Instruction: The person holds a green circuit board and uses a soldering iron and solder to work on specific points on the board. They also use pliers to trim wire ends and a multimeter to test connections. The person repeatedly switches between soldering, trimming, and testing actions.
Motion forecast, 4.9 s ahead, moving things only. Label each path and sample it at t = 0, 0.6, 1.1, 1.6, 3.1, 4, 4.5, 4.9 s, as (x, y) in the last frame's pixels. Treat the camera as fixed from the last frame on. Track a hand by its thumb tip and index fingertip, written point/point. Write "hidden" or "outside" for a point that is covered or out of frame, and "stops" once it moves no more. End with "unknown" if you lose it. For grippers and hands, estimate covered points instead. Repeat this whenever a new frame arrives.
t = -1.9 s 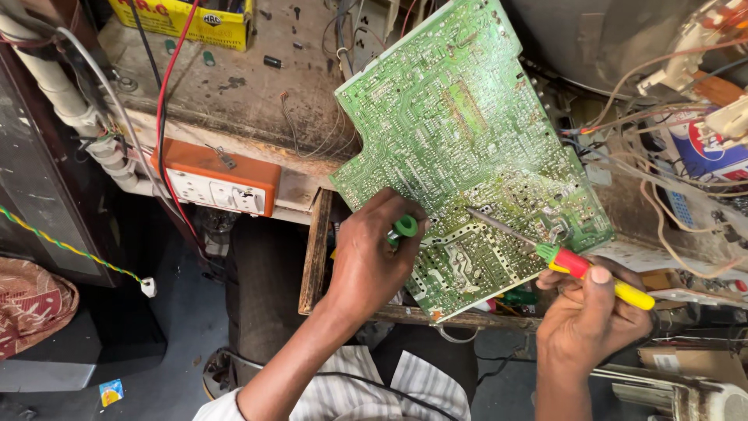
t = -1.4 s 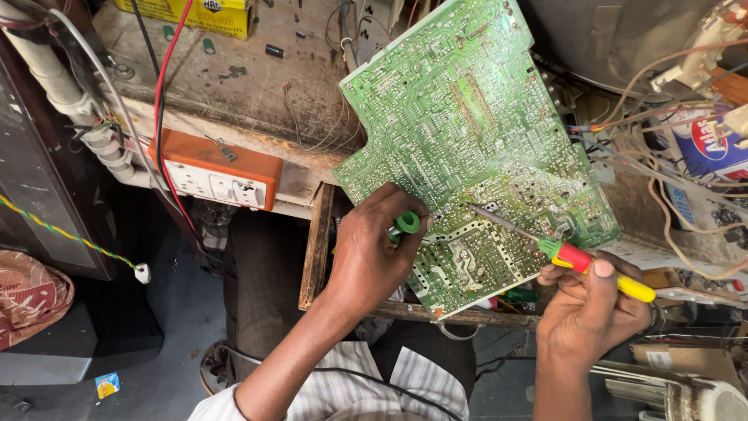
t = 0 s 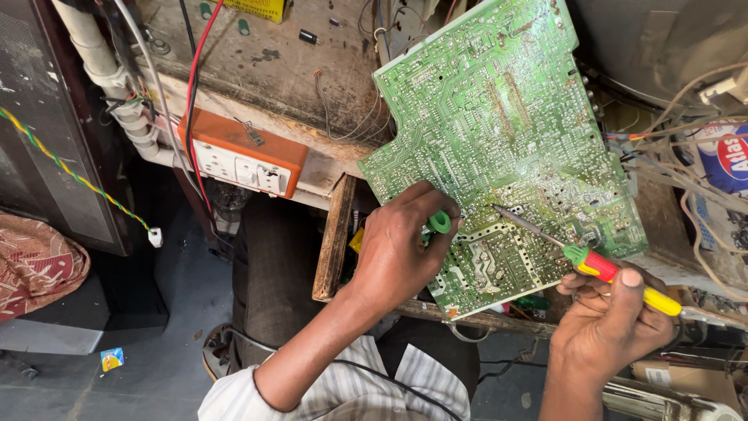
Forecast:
green solder wire spool: (437, 223) (438, 222) (441, 222) (445, 222) (456, 222) (457, 223) (460, 223) (449, 223)
left hand: (454, 224)/(454, 216) (454, 223)/(453, 215) (457, 221)/(457, 213) (461, 223)/(462, 213) (470, 221)/(470, 213) (471, 224)/(472, 216) (475, 224)/(476, 217) (468, 222)/(466, 214)
right hand: (628, 276)/(607, 280) (627, 277)/(609, 279) (627, 278)/(609, 276) (636, 283)/(619, 281) (618, 291)/(587, 284) (618, 292)/(589, 285) (621, 293)/(592, 285) (626, 292)/(593, 285)

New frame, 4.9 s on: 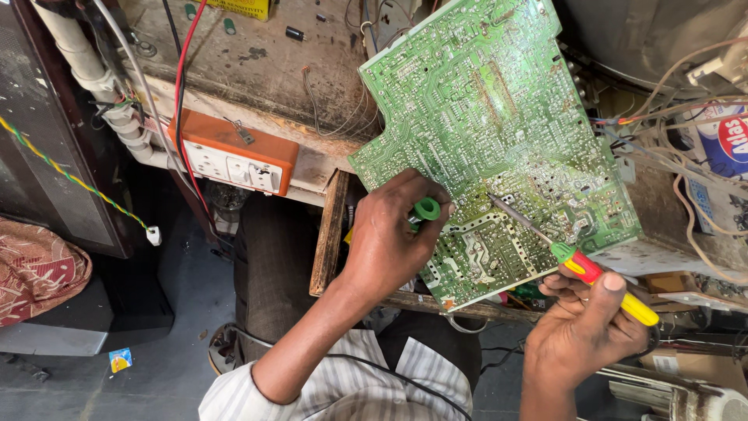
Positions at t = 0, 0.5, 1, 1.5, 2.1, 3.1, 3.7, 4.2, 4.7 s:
green solder wire spool: (425, 210) (409, 203) (413, 201) (413, 199) (413, 200) (428, 199) stops
left hand: (446, 209)/(443, 201) (433, 203)/(429, 195) (436, 201)/(431, 196) (435, 200)/(431, 194) (435, 201)/(432, 194) (445, 201)/(442, 194) stops
right hand: (617, 278)/(583, 273) (612, 281)/(590, 276) (608, 282)/(581, 276) (608, 296)/(599, 292) (606, 295)/(592, 292) (603, 285)/(593, 281) (607, 284)/(587, 280) (607, 283)/(586, 279) (606, 286)/(595, 281)

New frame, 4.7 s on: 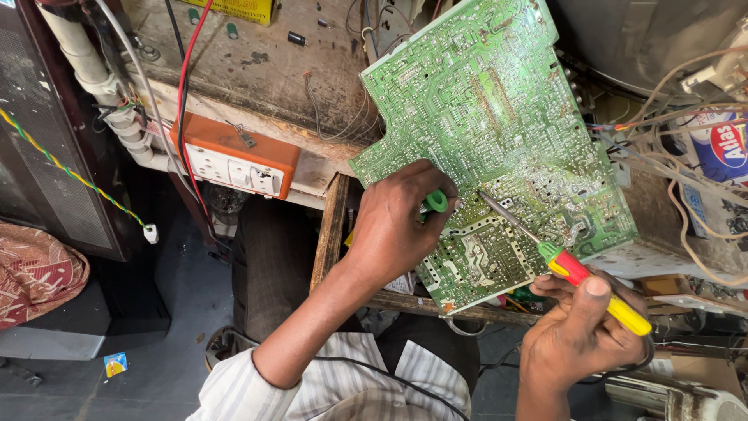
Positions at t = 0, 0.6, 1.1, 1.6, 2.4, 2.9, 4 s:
soldering iron with yellow and red handle: (566, 264) (568, 267) (570, 268) (572, 273) (547, 277) (542, 281) (545, 286)
green solder wire spool: (435, 201) (432, 200) (429, 198) (434, 194) (449, 192) (457, 191) (459, 199)
left hand: (453, 204)/(449, 197) (448, 202)/(447, 194) (452, 201)/(446, 194) (451, 198)/(450, 190) (461, 195)/(460, 187) (469, 193)/(470, 185) (469, 201)/(495, 182)
right hand: (601, 284)/(590, 280) (605, 284)/(591, 282) (604, 284)/(587, 281) (608, 294)/(591, 296) (572, 299)/(575, 295) (563, 305)/(574, 299) (567, 309)/(571, 300)

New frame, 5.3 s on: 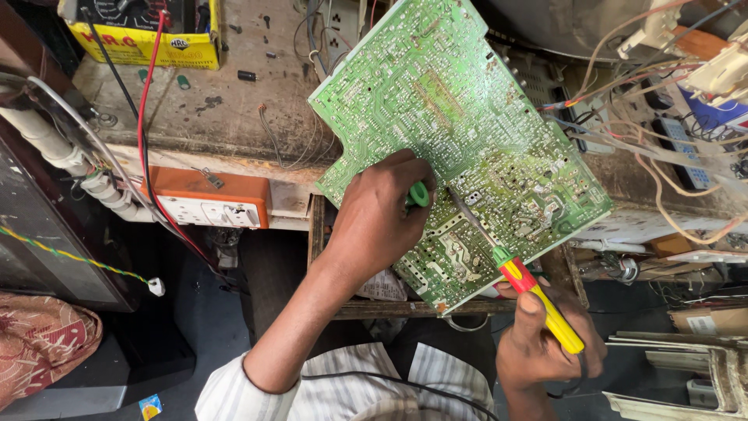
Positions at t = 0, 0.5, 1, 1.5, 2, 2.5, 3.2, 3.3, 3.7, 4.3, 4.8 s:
soldering iron with yellow and red handle: (515, 272) (515, 274) (519, 273) (518, 277) (575, 308) outside outside hidden hidden hidden hidden
green solder wire spool: (417, 195) (396, 190) (422, 203) (420, 202) (407, 210) (369, 283) (408, 288) (420, 293) (404, 299) (376, 309) (376, 309)
left hand: (420, 202)/(428, 188) (420, 184)/(417, 178) (444, 200)/(446, 191) (445, 199)/(446, 189) (443, 206)/(438, 197) (395, 299)/(402, 266) (449, 303)/(448, 273) (465, 311)/(462, 280) (485, 346)/(489, 325) (478, 417)/(491, 399) outside/(577, 410)
right hand: (536, 295)/(534, 296) (534, 295)/(539, 291) (536, 295)/(539, 289) (533, 296)/(537, 293) (619, 332)/(612, 316) outside outside outside (543, 276)/(536, 249) (561, 277)/(566, 256) (641, 365)/(640, 352)

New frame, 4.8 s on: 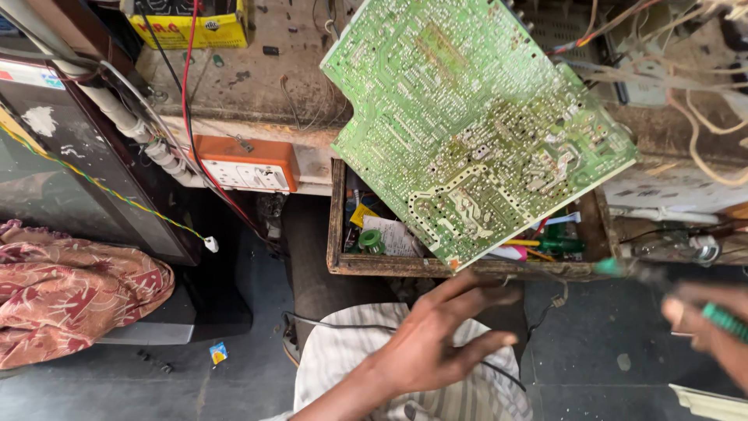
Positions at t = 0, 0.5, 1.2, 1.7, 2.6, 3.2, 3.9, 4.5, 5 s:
cutting pliers with teal handles: (690, 299) (493, 296) (493, 216) (483, 202) (488, 197) (492, 196) (483, 195) stops
left hand: (511, 346)/(511, 297) (468, 266)/(464, 263) (462, 160)/(464, 145) (455, 154)/(459, 141) (446, 156)/(457, 145) (462, 138)/(465, 127) stops
right hand: (640, 303)/(642, 292) (482, 331)/(464, 298) (499, 225)/(471, 240) (483, 204)/(469, 230) (488, 209)/(479, 226) (493, 206)/(475, 226) (487, 202)/(464, 223) (481, 210)/(471, 223) (488, 203)/(465, 221)

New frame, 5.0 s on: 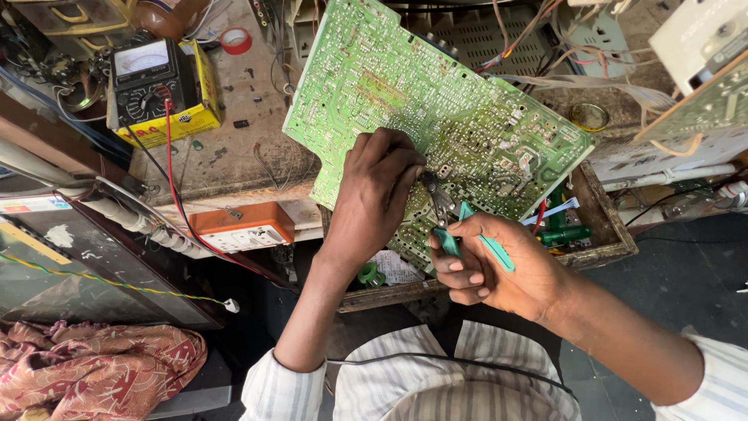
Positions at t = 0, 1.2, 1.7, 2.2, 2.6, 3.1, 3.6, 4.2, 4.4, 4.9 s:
cutting pliers with teal handles: (453, 220) (450, 222) (444, 222) (439, 224) (440, 218) (434, 225) (430, 220) (430, 220) (434, 219) (605, 237)
left hand: (418, 171)/(417, 162) (380, 215)/(369, 211) (399, 181)/(397, 177) (395, 186)/(392, 179) (388, 185)/(386, 182) (384, 191)/(383, 186) (382, 185)/(382, 174) (388, 176)/(385, 174) (389, 173)/(384, 170) (347, 275)/(338, 259)
right hand: (459, 228)/(442, 249) (452, 233)/(440, 256) (442, 227)/(436, 251) (434, 228)/(433, 251) (430, 225)/(443, 248) (428, 236)/(443, 254) (431, 225)/(426, 249) (432, 230)/(425, 250) (438, 232)/(436, 247) (586, 264)/(617, 215)

